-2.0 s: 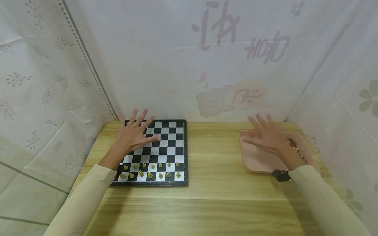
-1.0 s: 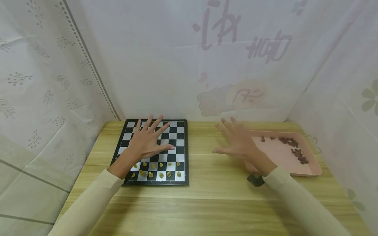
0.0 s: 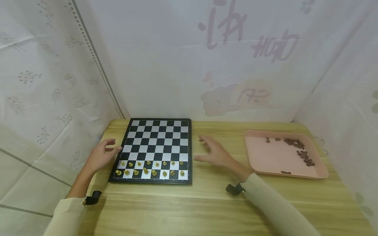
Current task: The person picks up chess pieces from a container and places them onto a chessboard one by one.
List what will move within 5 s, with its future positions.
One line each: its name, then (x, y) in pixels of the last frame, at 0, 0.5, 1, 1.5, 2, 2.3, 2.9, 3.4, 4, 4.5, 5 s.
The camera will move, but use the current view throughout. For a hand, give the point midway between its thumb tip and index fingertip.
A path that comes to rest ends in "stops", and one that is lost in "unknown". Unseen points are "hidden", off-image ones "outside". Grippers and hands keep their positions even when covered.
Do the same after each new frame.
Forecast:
black and white chessboard: (155, 149) (155, 149) (155, 150) (156, 150) (162, 151) (168, 152) (180, 153) (189, 154) (195, 155) stops
left hand: (124, 143) (125, 153) (123, 153) (125, 154) (131, 154) (136, 155) (148, 157) (158, 158) (163, 161) stops
right hand: (203, 147) (198, 151) (197, 154) (199, 154) (205, 156) (211, 157) (223, 159) (234, 161) (241, 164) (244, 166) (249, 160)

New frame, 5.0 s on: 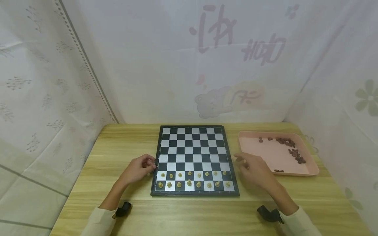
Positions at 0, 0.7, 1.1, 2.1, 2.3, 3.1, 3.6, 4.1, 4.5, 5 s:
left hand: (161, 164) (161, 160) (161, 160) (162, 160) (162, 160) (162, 160) (161, 157) stops
right hand: (245, 160) (271, 160) (284, 176) (293, 170) (292, 174) (280, 170) (274, 147) (275, 134) (275, 136) (273, 140)

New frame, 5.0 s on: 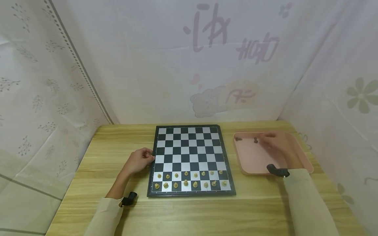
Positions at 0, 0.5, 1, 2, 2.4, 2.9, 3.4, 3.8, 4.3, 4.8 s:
dark brown chess piece: (256, 140) (256, 140) (255, 141) (256, 141) (255, 141) (252, 138) (244, 133) (232, 129) (218, 124) (209, 124)
right hand: (268, 139) (269, 139) (264, 141) (263, 142) (262, 142) (260, 138) (251, 132) (239, 130) (224, 126) (216, 124)

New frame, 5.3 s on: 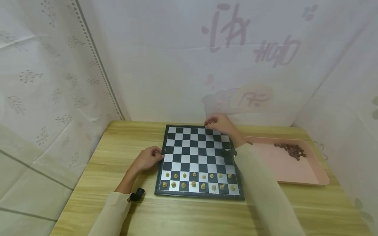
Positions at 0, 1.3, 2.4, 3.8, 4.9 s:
dark brown chess piece: (206, 124) (178, 127) (174, 133) stops
right hand: (212, 125) (184, 129) (186, 133) (243, 133) (305, 147)

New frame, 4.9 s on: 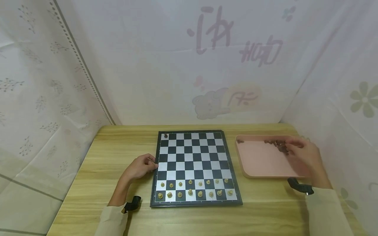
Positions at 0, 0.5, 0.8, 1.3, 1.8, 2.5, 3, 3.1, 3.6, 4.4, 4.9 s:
dark brown chess piece: hidden hidden hidden (276, 145) (275, 146) (272, 143) (264, 138) (260, 137) (242, 132) (211, 127) (197, 126)
right hand: (295, 143) (292, 144) (291, 144) (287, 148) (280, 147) (283, 143) (271, 137) (268, 135) (250, 131) (219, 126) (204, 126)

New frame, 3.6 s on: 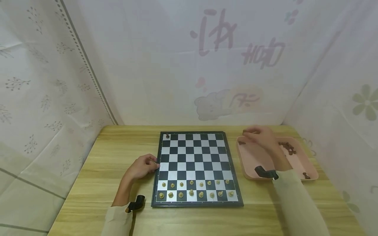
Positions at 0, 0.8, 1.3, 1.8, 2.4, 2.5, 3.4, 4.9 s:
dark brown chess piece: (244, 133) (213, 128) (198, 127) (185, 128) (175, 135) stops
right hand: (251, 132) (220, 127) (205, 127) (192, 129) (181, 135) (181, 135) (199, 134) (281, 140)

